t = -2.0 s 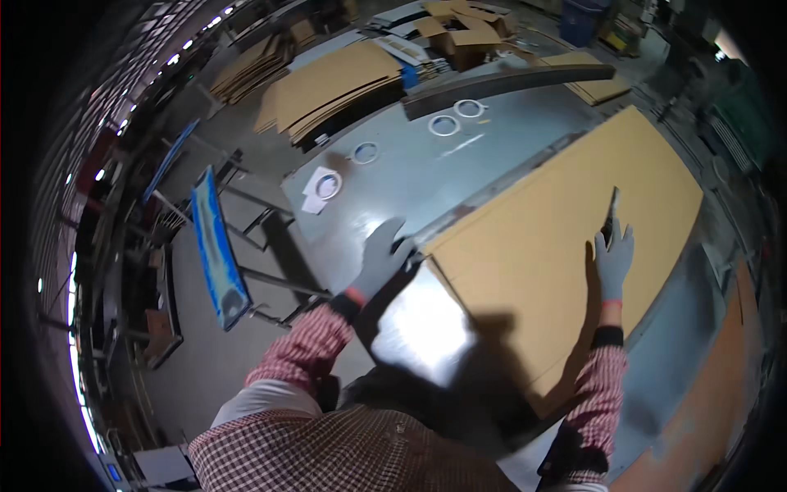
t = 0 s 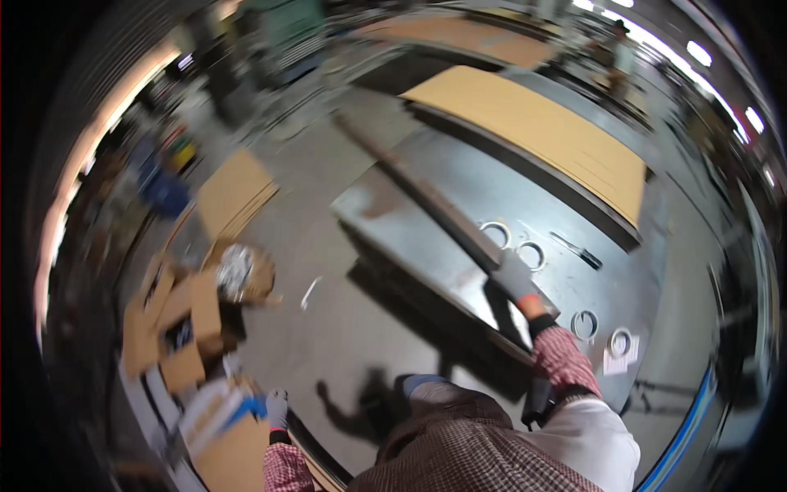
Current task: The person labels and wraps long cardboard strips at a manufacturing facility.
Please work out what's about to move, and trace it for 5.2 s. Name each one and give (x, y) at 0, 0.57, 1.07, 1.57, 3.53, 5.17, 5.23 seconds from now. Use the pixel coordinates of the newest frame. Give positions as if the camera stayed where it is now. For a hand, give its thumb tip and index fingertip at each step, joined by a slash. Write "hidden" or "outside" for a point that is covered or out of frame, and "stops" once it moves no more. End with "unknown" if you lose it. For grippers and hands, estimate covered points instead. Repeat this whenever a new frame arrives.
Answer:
long rusty metal bar: (440, 209) (406, 172) (385, 139) (389, 100) (451, 78) (457, 101) (459, 101)
left hand: (299, 388)/(300, 390) (275, 263)/(281, 261) (353, 123)/(359, 131) (389, 59)/(394, 65) (518, 70)/(524, 78) (532, 83)/(536, 83) (534, 84)/(537, 87)
right hand: (508, 269)/(517, 260) (387, 170)/(394, 165) (378, 165)/(389, 160) (381, 170)/(395, 164) (370, 164)/(371, 181) (359, 221)/(362, 237) (352, 217)/(354, 233)

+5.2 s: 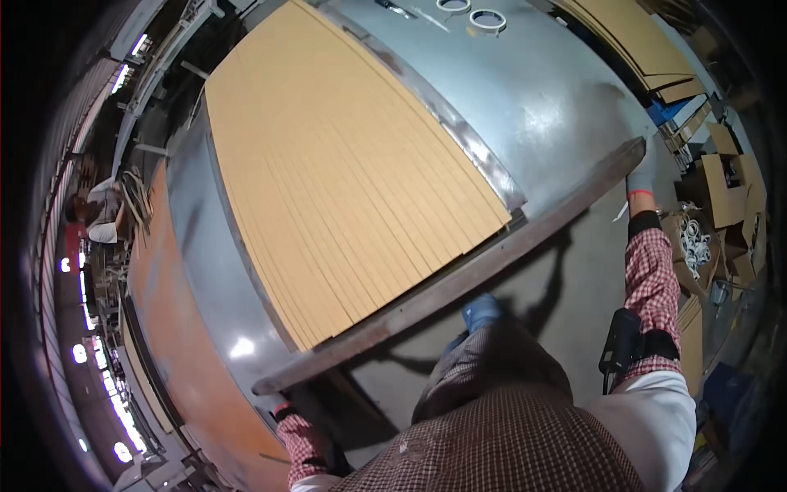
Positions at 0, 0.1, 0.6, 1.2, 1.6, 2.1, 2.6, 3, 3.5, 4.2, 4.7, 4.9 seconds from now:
long rusty metal bar: (461, 283) (462, 274) (457, 263) (461, 269) (424, 246) (432, 238) (417, 239) (416, 234) (416, 214) (403, 225) stops
wide stack of cardboard strips: (332, 160) (340, 156) (337, 149) (349, 134) (333, 141) (337, 140) (331, 148) (341, 149) (352, 126) (339, 145) (335, 118) (322, 109)
steel guide bar: (443, 108) (443, 108) (443, 96) (451, 84) (433, 86) (450, 89) (450, 89) (450, 89) (450, 89) (450, 89) (450, 89) (392, 38)
steel guide bar: (232, 228) (232, 228) (236, 216) (248, 191) (234, 204) (228, 198) (228, 198) (228, 198) (228, 198) (228, 198) (228, 198) (218, 155)
left hand: (256, 369)/(250, 369) (254, 366)/(253, 363) (247, 369)/(250, 361) (240, 363)/(242, 353) (229, 350)/(232, 346) (231, 350)/(232, 342) (228, 344)/(230, 337) (230, 345)/(232, 338) (234, 324)/(237, 318) (223, 339)/(226, 329) (227, 314)/(230, 311) (238, 218)/(246, 208)
right hand: (639, 124)/(629, 125) (647, 129)/(638, 128) (644, 117)/(639, 114) (662, 131)/(653, 122) (637, 105)/(632, 109) (642, 112)/(632, 110) (629, 95)/(622, 92) (624, 85)/(614, 82) (644, 80)/(633, 73) (616, 86)/(608, 85) (597, 63)/(601, 64) (422, 58)/(426, 52)

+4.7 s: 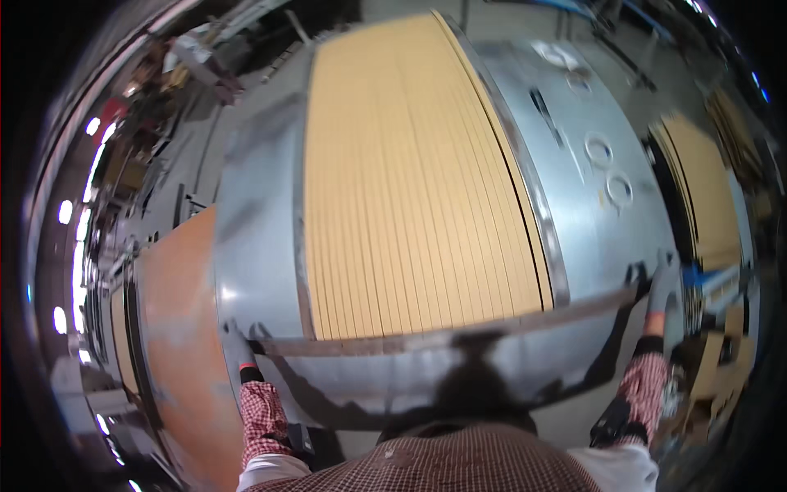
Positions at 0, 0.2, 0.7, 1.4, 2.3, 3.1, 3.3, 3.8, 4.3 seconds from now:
long rusty metal bar: (453, 337) (453, 337) (453, 337) (457, 399) (440, 382) (460, 366) (464, 355) (471, 356) (457, 361)
wide stack of cardboard strips: (412, 178) (403, 162) (409, 197) (417, 212) (377, 225) (412, 216) (428, 231) (432, 266) (432, 266)
steel guide bar: (526, 166) (513, 142) (518, 163) (553, 256) stops
steel guide bar: (300, 203) (293, 182) (293, 231) (345, 351) stops
left hand: (230, 321)/(232, 316) (283, 249)/(292, 238) (323, 325)/(310, 296) (263, 392)/(260, 393) (224, 388)/(227, 376) (221, 365)/(226, 356) (220, 358)/(225, 348) (215, 357)/(219, 348) (225, 365)/(223, 355)
right hand: (662, 251)/(664, 249) (540, 195)/(539, 178) (544, 282)/(544, 242) (651, 326)/(655, 323) (659, 297)/(656, 287) (663, 280)/(658, 269) (666, 279)/(661, 270) (657, 282)/(656, 271) (648, 285)/(642, 277)

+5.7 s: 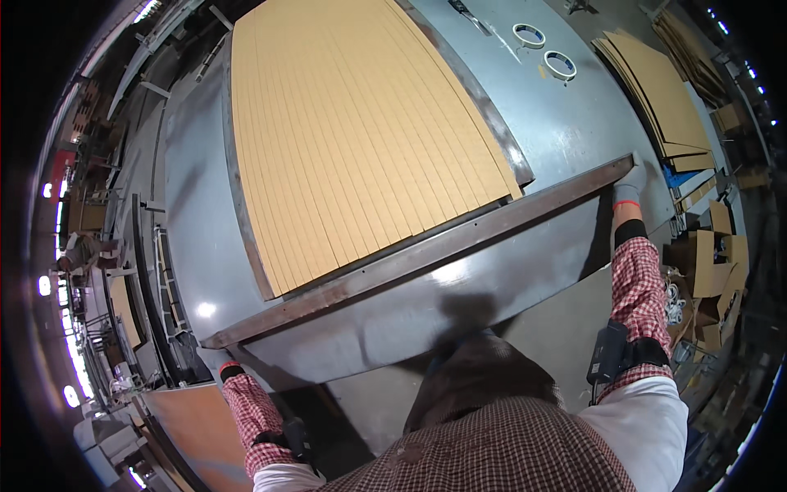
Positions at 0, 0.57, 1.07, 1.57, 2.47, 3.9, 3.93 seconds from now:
long rusty metal bar: (424, 255) (445, 238) (497, 344) (593, 219) outside stops
wide stack of cardboard strips: (357, 129) (390, 123) (328, 43) stops
left hand: (211, 322)/(216, 317) (223, 310)/(232, 303) (306, 437)/(309, 429) (530, 407)/(530, 396) (664, 54)/(651, 43) outside outside
right hand: (652, 154)/(644, 148) (662, 165)/(658, 161) (660, 183)/(650, 179) (617, 73)/(614, 71) (672, 116)/(666, 115) outside outside

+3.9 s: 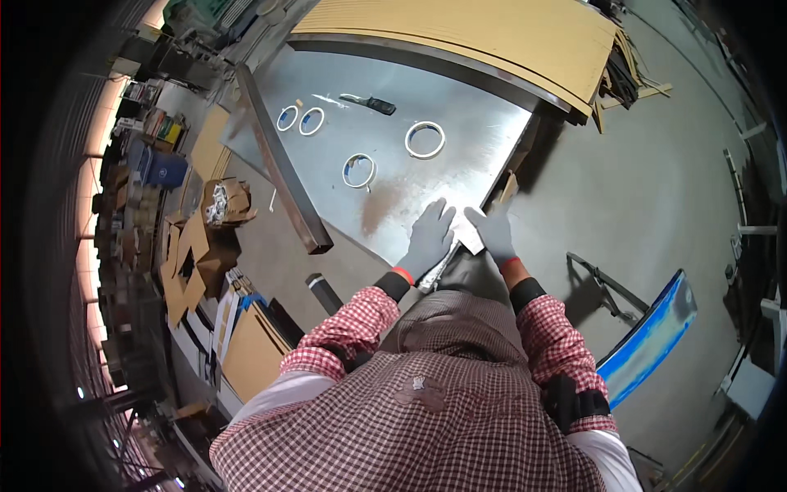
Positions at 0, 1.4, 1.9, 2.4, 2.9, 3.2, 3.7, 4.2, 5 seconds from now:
white paper label with red print: hidden (571, 34) (547, 68) (549, 62) stops
white paper label with red print: hidden hidden hidden (543, 61) (558, 45) stops
white paper label with red print: hidden hidden hidden hidden (557, 65) (562, 39) stops
white paper label with red print: (464, 228) (530, 84) (531, 89) (549, 87) (560, 60) (562, 62) (573, 27) (564, 18) (564, 18)
left hand: (450, 233)/(451, 210) (526, 79)/(519, 82) (533, 86)/(524, 86) (557, 91)/(553, 102) (567, 60)/(556, 65) (560, 64)/(559, 69) (569, 52)/(562, 53) (552, 79)/(540, 78) (513, 113)/(520, 123)
right hand: (472, 210)/(485, 204) (571, 38)/(564, 41) (550, 74)/(532, 60) (565, 70)/(556, 71) (568, 53)/(561, 51) (571, 29)/(559, 28) (574, 23)/(564, 18) outside outside

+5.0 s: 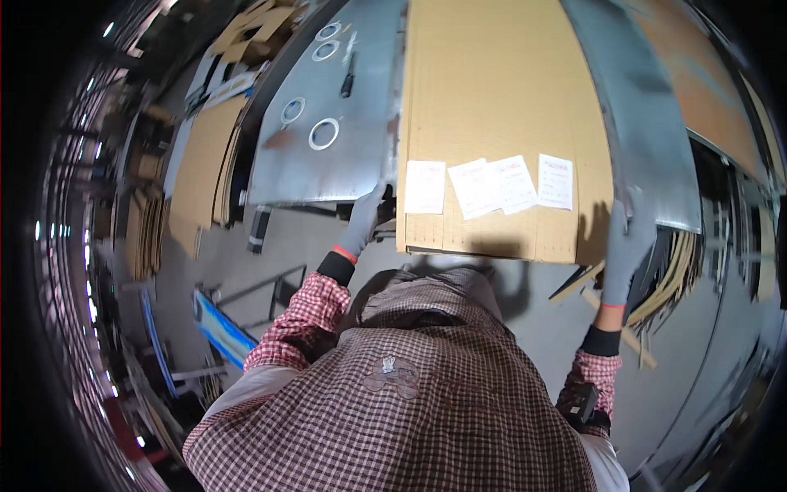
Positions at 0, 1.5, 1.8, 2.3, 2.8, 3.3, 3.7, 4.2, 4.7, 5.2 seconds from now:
narrow bundle of cardboard strips: hidden (432, 109) (419, 121) (423, 136) (423, 109) (424, 104) (422, 105) (432, 137) (435, 144) (420, 167)
blue-topped metal stand: (224, 330) (405, 391) (406, 376) (421, 368) (398, 359) stops
white paper label with red print: (425, 187) (425, 187) (420, 189) (420, 217) (424, 190) (423, 191) (423, 188) (427, 271) (436, 293) (412, 289)
left hand: (382, 183)/(393, 196) (441, 204)/(450, 204) (429, 201)/(441, 203) (427, 226)/(438, 225) (425, 200)/(436, 202) (425, 196)/(437, 200) (422, 199)/(434, 203) (417, 283)/(429, 282) (448, 310)/(453, 301) (436, 307)/(421, 316)
right hand: (618, 203)/(633, 190) (462, 382)/(468, 376) (453, 356)/(460, 355) (465, 329)/(476, 332) (462, 248)/(462, 270) (468, 243)/(459, 253) (471, 234)/(469, 229) (466, 247)/(476, 231) (484, 266)/(474, 262) (444, 287)/(445, 278)

